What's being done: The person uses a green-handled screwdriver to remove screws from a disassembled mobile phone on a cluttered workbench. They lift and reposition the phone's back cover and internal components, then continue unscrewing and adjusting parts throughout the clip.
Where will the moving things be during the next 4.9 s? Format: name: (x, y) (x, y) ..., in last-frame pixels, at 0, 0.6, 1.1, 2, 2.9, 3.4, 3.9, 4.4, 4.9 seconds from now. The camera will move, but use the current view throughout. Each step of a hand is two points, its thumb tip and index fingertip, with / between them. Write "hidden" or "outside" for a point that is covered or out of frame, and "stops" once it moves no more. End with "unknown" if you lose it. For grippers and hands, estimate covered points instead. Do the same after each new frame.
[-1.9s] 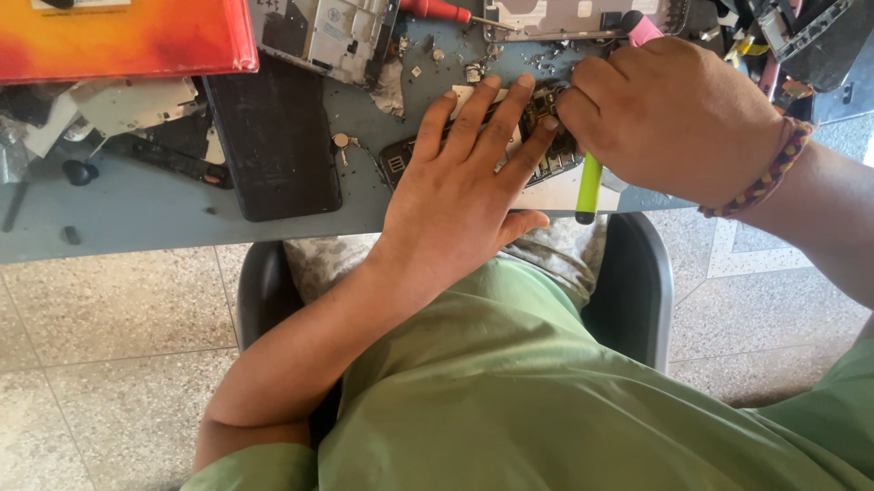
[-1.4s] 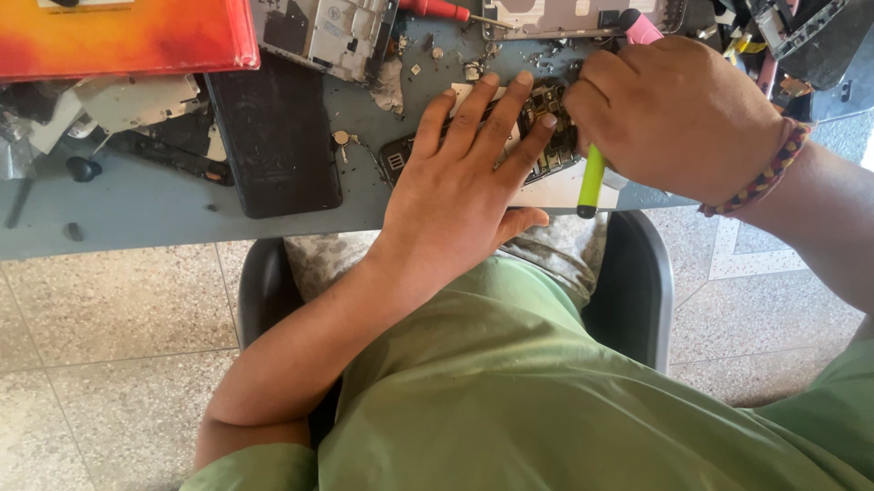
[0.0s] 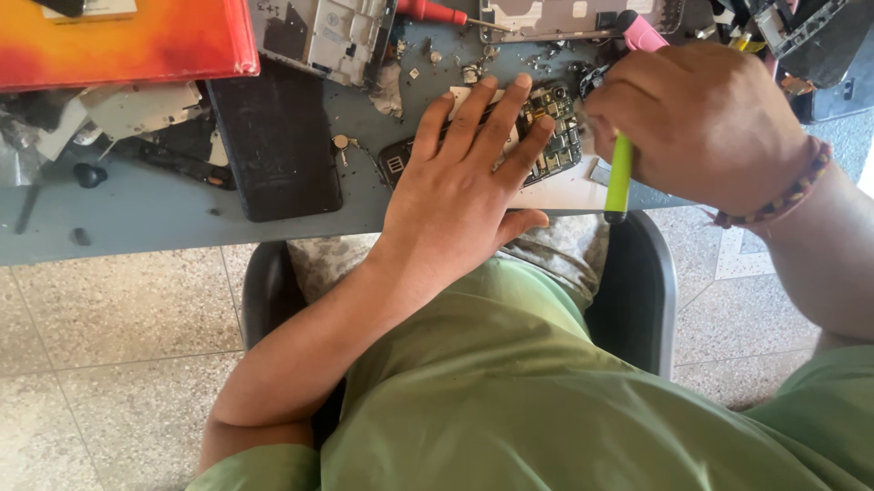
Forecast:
green-handled screwdriver: (621, 164) (617, 183) (609, 182) (682, 209) (643, 237) (650, 186) (641, 181) (641, 166) (632, 159)
left hand: (542, 221)/(545, 120) (543, 221)/(546, 122) (543, 221)/(546, 122) (536, 221)/(538, 132) (501, 225)/(500, 184) (530, 224)/(529, 184) (531, 216)/(511, 200) (514, 228)/(515, 177) (511, 225)/(516, 176)
right hand: (614, 127)/(604, 113) (592, 158)/(583, 129) (591, 166)/(570, 122) (637, 166)/(650, 146) (611, 217)/(635, 200) (640, 193)/(645, 181) (663, 189)/(673, 170) (640, 169)/(656, 152) (617, 157)/(638, 144)

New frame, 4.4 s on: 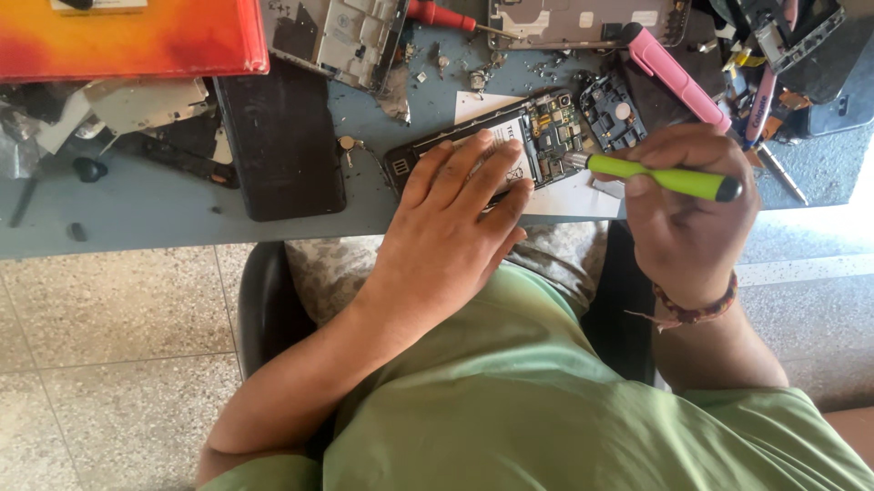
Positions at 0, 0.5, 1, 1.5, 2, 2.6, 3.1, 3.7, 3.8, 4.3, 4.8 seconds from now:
green-handled screwdriver: (646, 175) (637, 168) (608, 151) (579, 156) (601, 148) (595, 150) (589, 151) (596, 150) (574, 161) (597, 156) (578, 161)
right hand: (645, 177)/(661, 160) (621, 165)/(643, 153) (599, 175)/(623, 143) (607, 197)/(593, 150) (603, 181)/(600, 115) (602, 186)/(568, 139) (584, 189)/(570, 126) (589, 186)/(576, 97) (597, 186)/(568, 120) (591, 190)/(580, 100) (593, 193)/(578, 131)

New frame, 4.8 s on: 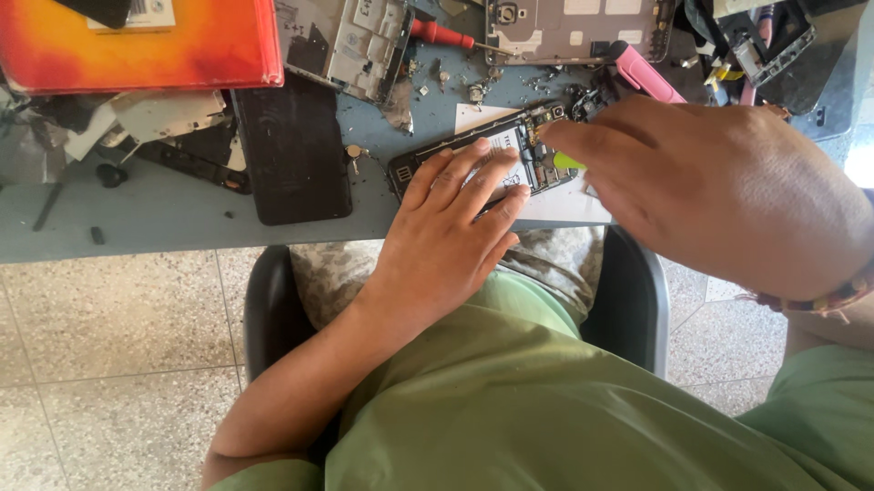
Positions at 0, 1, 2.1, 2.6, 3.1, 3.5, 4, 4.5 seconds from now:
green-handled screwdriver: (571, 161) (612, 206) (699, 206) (637, 184) (637, 181) (669, 184) (638, 194) (638, 196)
left hand: (512, 236)/(518, 189) (525, 212)/(517, 199) (536, 236)/(524, 228) (545, 220)/(526, 220) (544, 217)/(528, 218) (546, 198)/(537, 179) (536, 195)/(530, 180) (537, 197)/(526, 184)
right hand: (586, 191)/(569, 133) (606, 223)/(616, 178) (717, 213)/(730, 189) (633, 181)/(648, 180) (634, 182)/(662, 173) (690, 188)/(742, 151) (642, 203)/(711, 175) (638, 202)/(708, 174)

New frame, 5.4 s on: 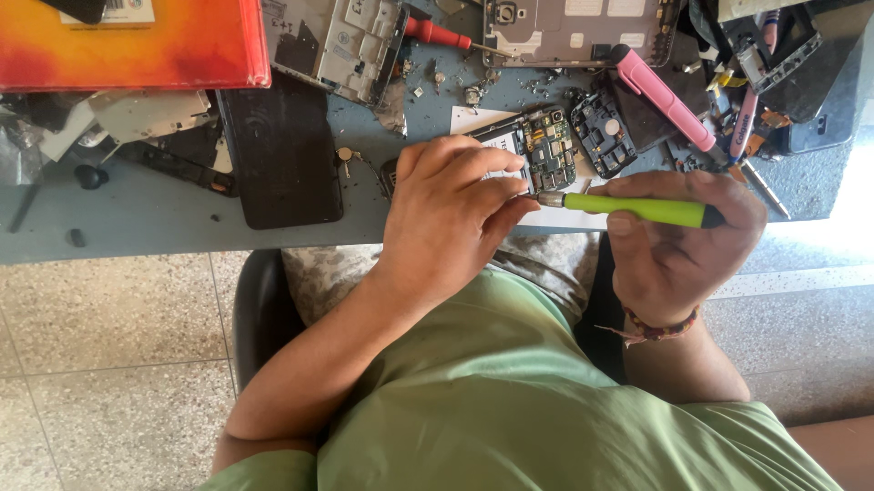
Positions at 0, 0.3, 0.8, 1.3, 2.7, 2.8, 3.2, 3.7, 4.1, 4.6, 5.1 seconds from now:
green-handled screwdriver: (624, 207) (648, 187) (621, 175) (600, 172) (600, 168) (597, 164) (599, 165) (599, 169) (600, 169) (598, 170) (596, 181)
left hand: (533, 209)/(521, 186) (530, 211)/(522, 174) (525, 212)/(511, 197) (524, 210)/(508, 198) (538, 206)/(535, 146) stops
right hand: (623, 212)/(700, 186) (635, 194)/(727, 151) (610, 180)/(692, 136) (596, 175)/(636, 146) (580, 188)/(601, 149) (573, 185)/(598, 149) (576, 186)/(594, 152) (581, 184)/(592, 156) (583, 188)/(601, 159) (579, 185)/(603, 160) (569, 200)/(610, 166)

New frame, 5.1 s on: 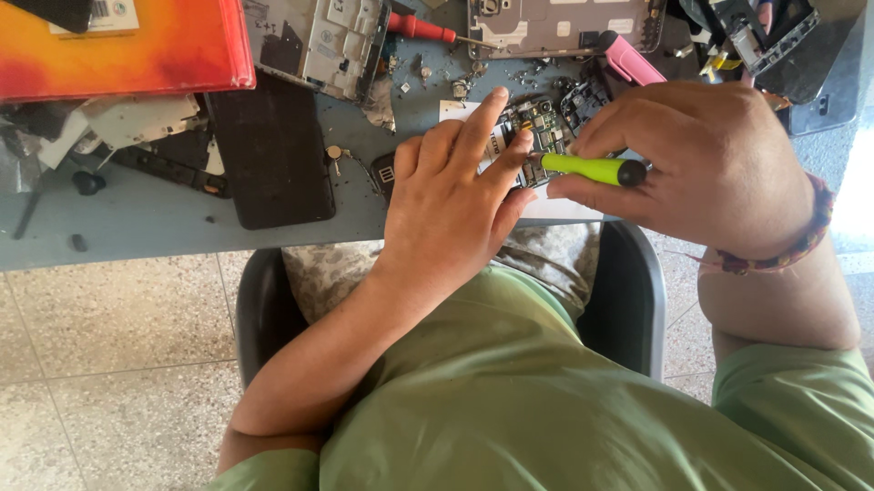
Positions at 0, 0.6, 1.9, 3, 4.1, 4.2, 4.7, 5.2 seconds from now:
green-handled screwdriver: (583, 166) (692, 180) (660, 152) (697, 146) (613, 165) (611, 165) (608, 171) (608, 177)
small black plastic motherboard cover: (584, 105) (584, 105) (595, 121) (621, 104) (540, 135) stops
left hand: (531, 194)/(523, 138) (526, 198)/(525, 149) (511, 207)/(521, 168) (514, 241)/(516, 194) (518, 237)/(527, 181) (520, 237)/(529, 179) (527, 229)/(531, 162) (528, 230)/(533, 172)
right hand: (558, 187)/(596, 150) (622, 164)/(661, 149) (597, 141)/(623, 116) (649, 116)/(659, 109) (578, 143)/(577, 123) (576, 144)/(576, 122) (568, 156)/(570, 128) (559, 173)/(562, 124)

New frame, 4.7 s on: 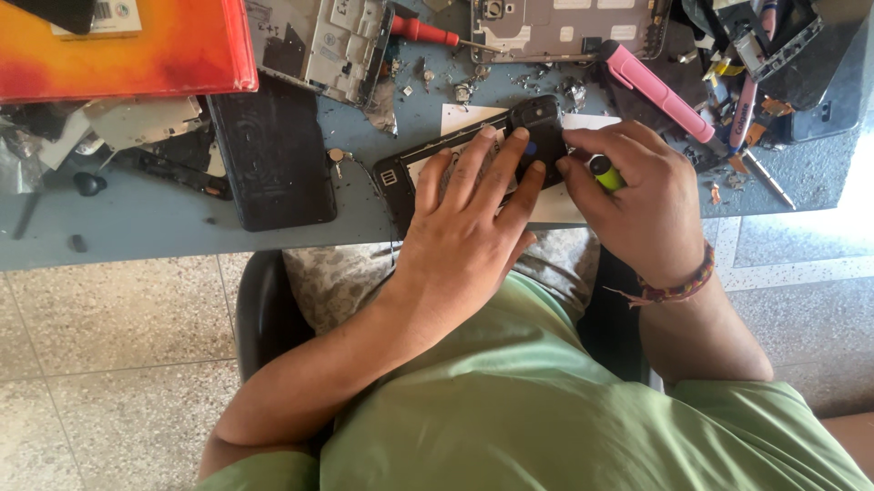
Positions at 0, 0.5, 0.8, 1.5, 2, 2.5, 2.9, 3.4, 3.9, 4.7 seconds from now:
green-handled screwdriver: (609, 177) (609, 183) (606, 178) (600, 180) (598, 172) (601, 178) (622, 156) (641, 145) (628, 178) (629, 206)
opened Tecno phone with white battery: (472, 161) (472, 161) (472, 162) (474, 161) (473, 159) (473, 159) (477, 169) (488, 180) (481, 169) (490, 176)
small black plastic motherboard cover: (539, 140) (539, 141) (539, 142) (542, 142) (540, 140) (539, 146) (545, 157) (564, 174) (560, 158) (566, 165)
left hand: (527, 234)/(532, 167) (529, 235)/(534, 177) (527, 236)/(533, 175) (524, 220)/(529, 171) (523, 214)/(528, 169) (512, 216)/(512, 141) (506, 212)/(536, 150) (518, 226)/(551, 173) (511, 230)/(545, 158) (519, 239)/(547, 168)
right hand: (569, 162)/(572, 134) (560, 179)/(564, 130) (557, 197)/(549, 142) (548, 197)/(553, 160) (549, 197)/(548, 150) (553, 198)/(545, 151) (565, 160)/(577, 102) (589, 138)/(584, 137) (570, 193)/(584, 191) (581, 207)/(583, 200)

